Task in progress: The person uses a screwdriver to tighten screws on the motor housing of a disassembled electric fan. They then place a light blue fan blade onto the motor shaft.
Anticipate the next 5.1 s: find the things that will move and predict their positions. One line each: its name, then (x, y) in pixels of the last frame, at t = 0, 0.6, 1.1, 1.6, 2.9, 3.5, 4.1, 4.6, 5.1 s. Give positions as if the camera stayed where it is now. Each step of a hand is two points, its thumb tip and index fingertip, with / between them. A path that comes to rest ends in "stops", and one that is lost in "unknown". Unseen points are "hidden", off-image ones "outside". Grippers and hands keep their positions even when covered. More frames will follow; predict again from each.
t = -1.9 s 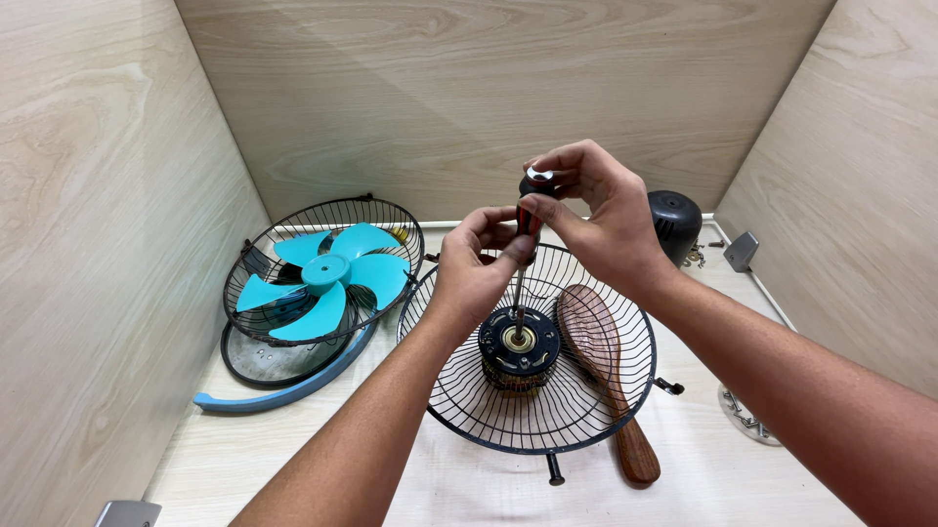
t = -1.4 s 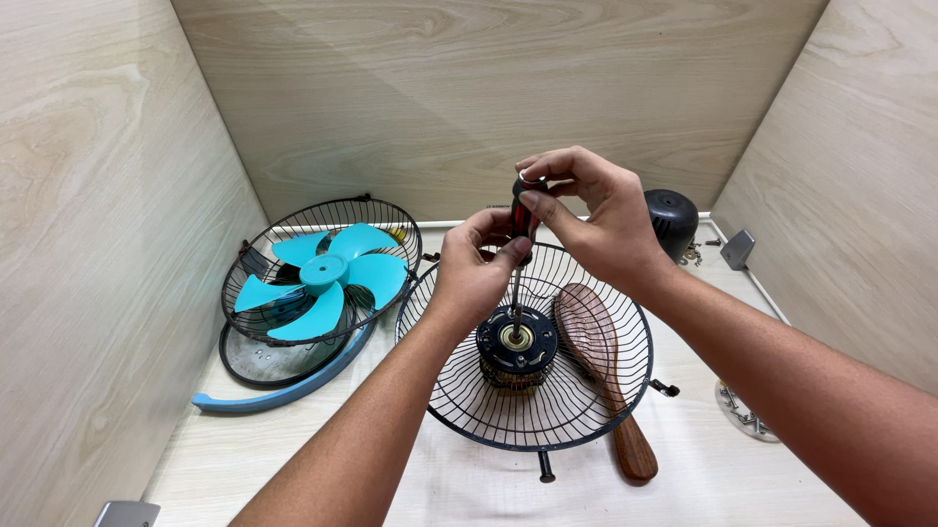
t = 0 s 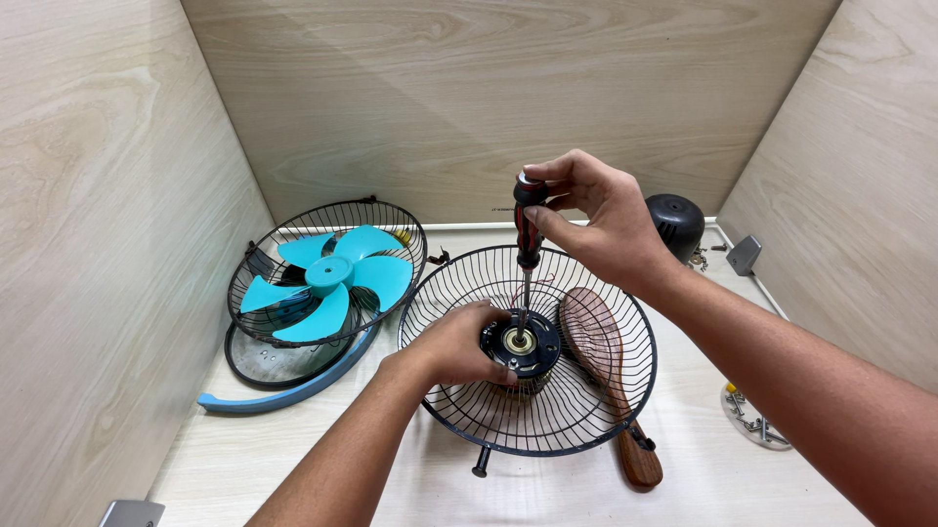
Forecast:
right hand: (530, 217)/(530, 182) (527, 217)/(534, 185) (529, 219)/(538, 188) (531, 217)/(540, 187) (528, 223)/(549, 187) (535, 211)/(556, 184) (524, 217)/(544, 186) (524, 221)/(553, 187) (521, 220)/(558, 190)

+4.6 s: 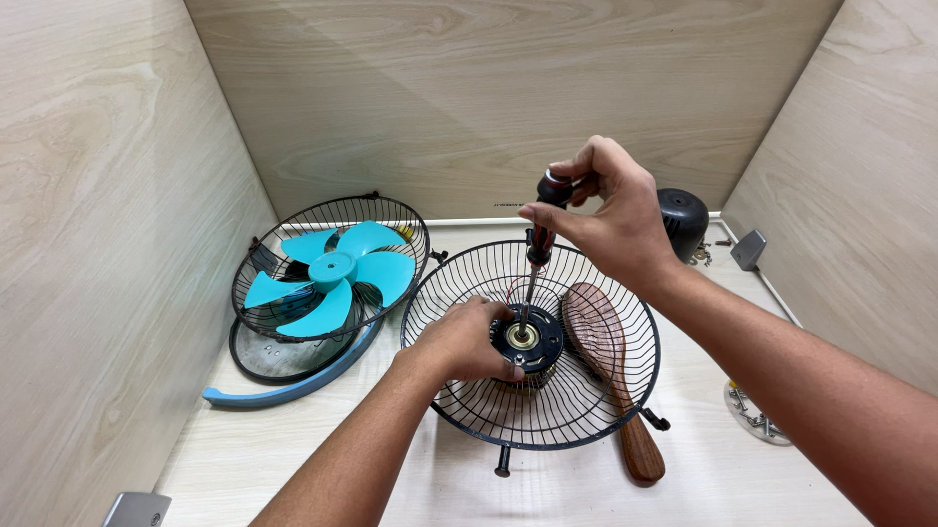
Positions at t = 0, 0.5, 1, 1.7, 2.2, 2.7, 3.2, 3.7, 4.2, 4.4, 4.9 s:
right hand: (528, 217)/(557, 183) (525, 216)/(562, 186) (528, 219)/(558, 182) (530, 210)/(543, 182) (522, 220)/(533, 188) (531, 213)/(541, 184) (528, 208)/(537, 176) (530, 208)/(537, 173) (531, 211)/(539, 175) (523, 218)/(547, 182) (530, 215)/(548, 177)

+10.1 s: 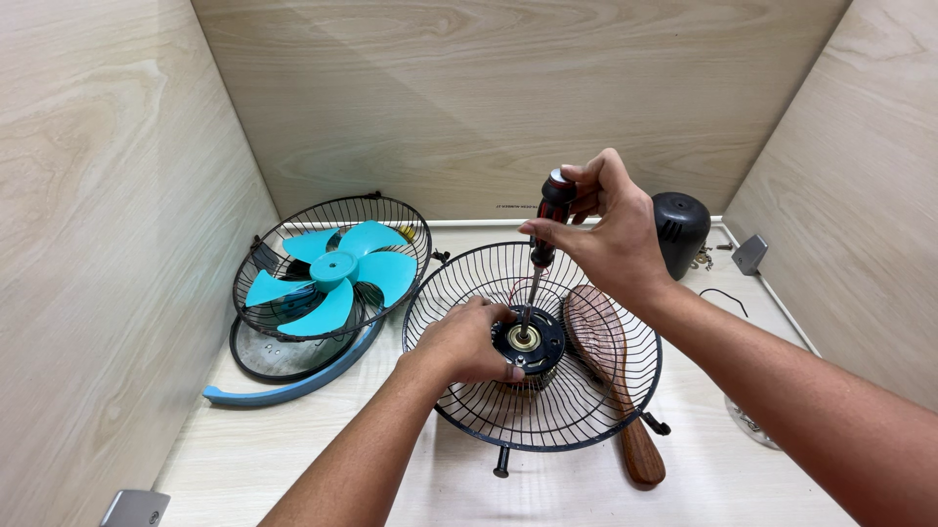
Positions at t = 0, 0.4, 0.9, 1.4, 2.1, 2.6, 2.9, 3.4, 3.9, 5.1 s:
red and black screwdriver: (544, 244) (542, 245) (543, 244) (543, 243) (547, 240) (576, 210) (569, 261) (557, 271) (533, 272) (534, 280)
right hand: (531, 228)/(567, 187) (527, 227)/(567, 193) (527, 223)/(563, 186) (533, 225)/(559, 181) (543, 221)/(561, 173) (578, 185)/(610, 127) (568, 239)/(594, 177) (555, 254)/(575, 195) (537, 249)/(541, 202) (520, 260)/(549, 227)

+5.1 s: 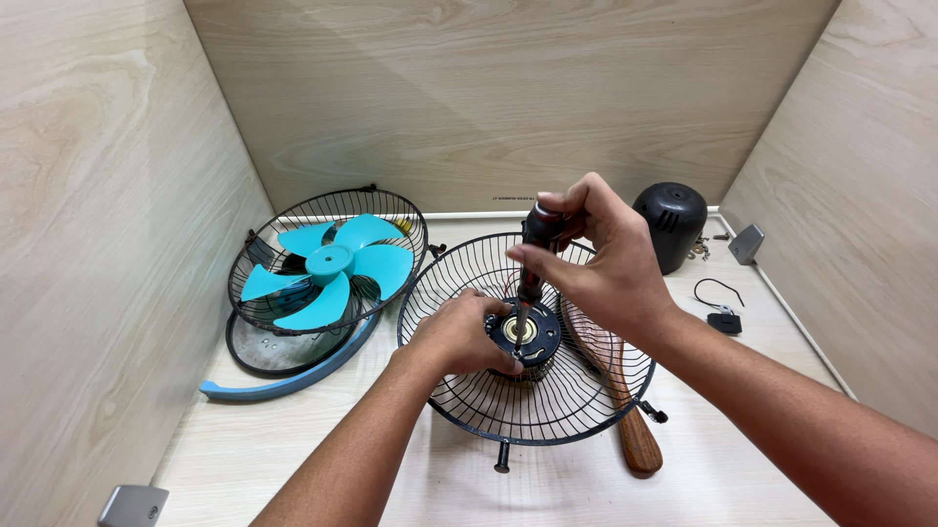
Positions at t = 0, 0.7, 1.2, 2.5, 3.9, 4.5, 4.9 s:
red and black screwdriver: (531, 275) (523, 274) (522, 280) (506, 270) (522, 277) stops
right hand: (516, 255)/(546, 221) (522, 255)/(529, 209) (496, 258)/(528, 220) (498, 239)/(513, 212) (494, 250)/(528, 218) (507, 250)/(526, 224) (507, 256)/(522, 216)

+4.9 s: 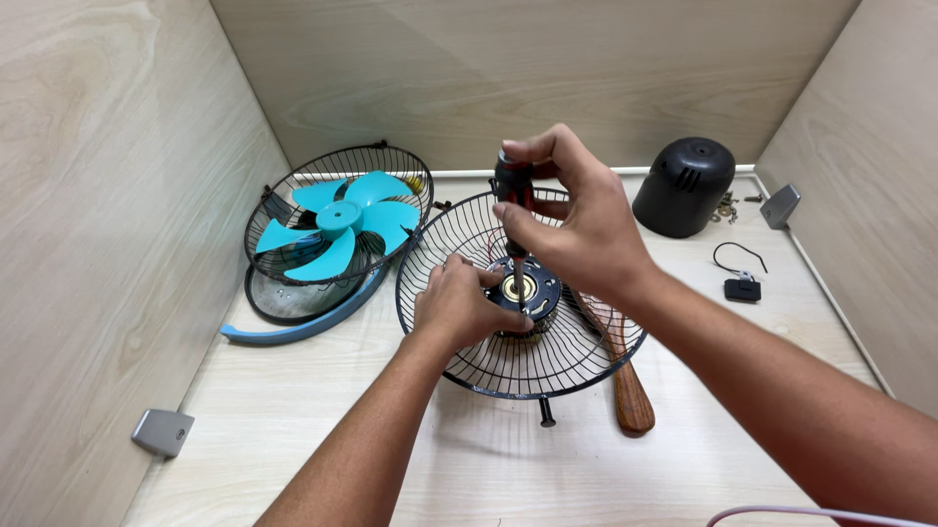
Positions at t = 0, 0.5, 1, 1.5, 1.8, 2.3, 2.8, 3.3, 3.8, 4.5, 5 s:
red and black screwdriver: (516, 228) (523, 230) (700, 167) (734, 282) (695, 240) (551, 186) (538, 186) (537, 183) (513, 192) stops
right hand: (497, 209)/(513, 167) (499, 215)/(515, 171) (712, 102)/(735, 41) (648, 252)/(673, 240) (660, 173)/(646, 147) (546, 150)/(560, 100) (530, 154)/(559, 96) (511, 148)/(562, 115) (509, 157)/(523, 129) (492, 159)/(509, 127) (492, 159)/(511, 126)

